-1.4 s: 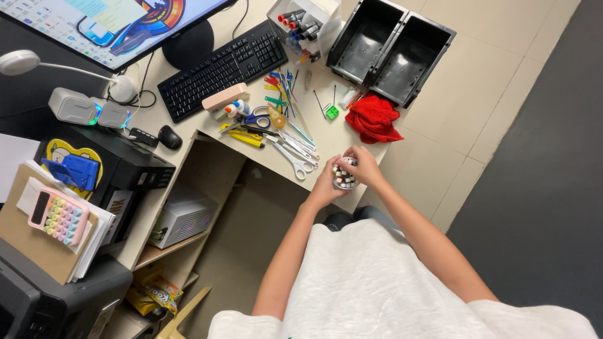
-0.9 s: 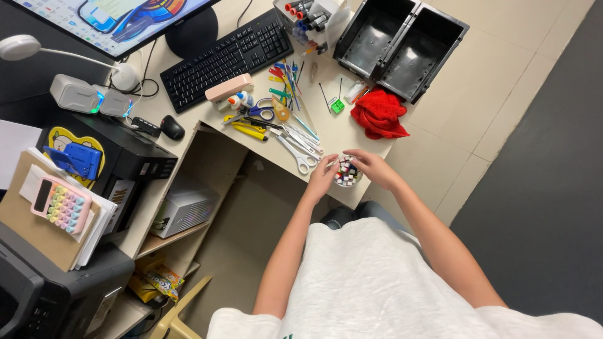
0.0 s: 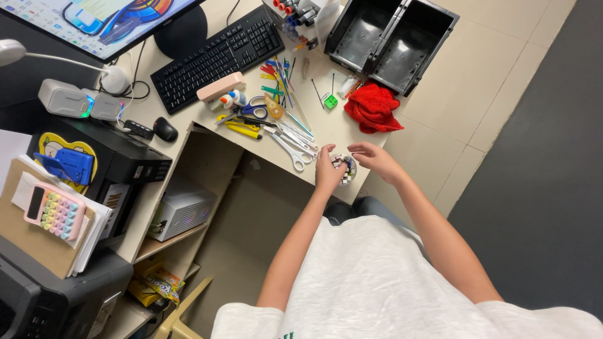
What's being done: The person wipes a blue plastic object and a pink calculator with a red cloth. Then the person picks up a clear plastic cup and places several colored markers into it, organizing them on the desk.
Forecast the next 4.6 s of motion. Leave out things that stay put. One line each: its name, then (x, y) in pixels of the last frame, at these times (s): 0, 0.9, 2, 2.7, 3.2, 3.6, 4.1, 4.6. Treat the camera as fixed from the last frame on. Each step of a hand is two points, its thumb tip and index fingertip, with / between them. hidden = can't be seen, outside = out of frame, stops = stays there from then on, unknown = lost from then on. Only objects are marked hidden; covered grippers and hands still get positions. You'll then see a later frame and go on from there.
left hand: (345, 163)/(333, 146) (330, 167)/(333, 156) (337, 164)/(332, 156) (330, 159)/(331, 155) (332, 157)/(333, 152) (333, 156)/(332, 152) (335, 155)/(332, 152) (337, 166)/(332, 152)
right hand: (355, 156)/(348, 148) (344, 160)/(340, 151) (346, 167)/(334, 161) (350, 170)/(338, 160) (341, 161)/(339, 155) (343, 163)/(341, 157) (347, 167)/(341, 164) (341, 165)/(339, 162)

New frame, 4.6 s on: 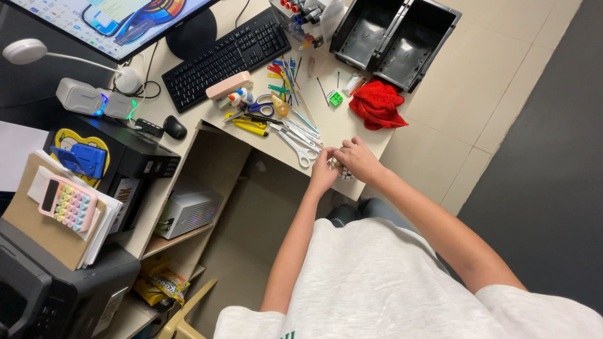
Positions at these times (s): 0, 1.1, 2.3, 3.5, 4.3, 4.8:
clear plastic cup of markers: (342, 169) (345, 163) (334, 161) (317, 161) (310, 165) (304, 171)
left hand: (340, 164)/(336, 150) (356, 178)/(336, 148) (347, 170)/(320, 150) (334, 170)/(303, 151) (328, 172)/(294, 157) (322, 179)/(288, 163)
right hand: (344, 163)/(342, 159) (354, 154)/(356, 129) (338, 166)/(340, 133) (327, 171)/(324, 166) (318, 167)/(314, 159) (311, 177)/(310, 174)

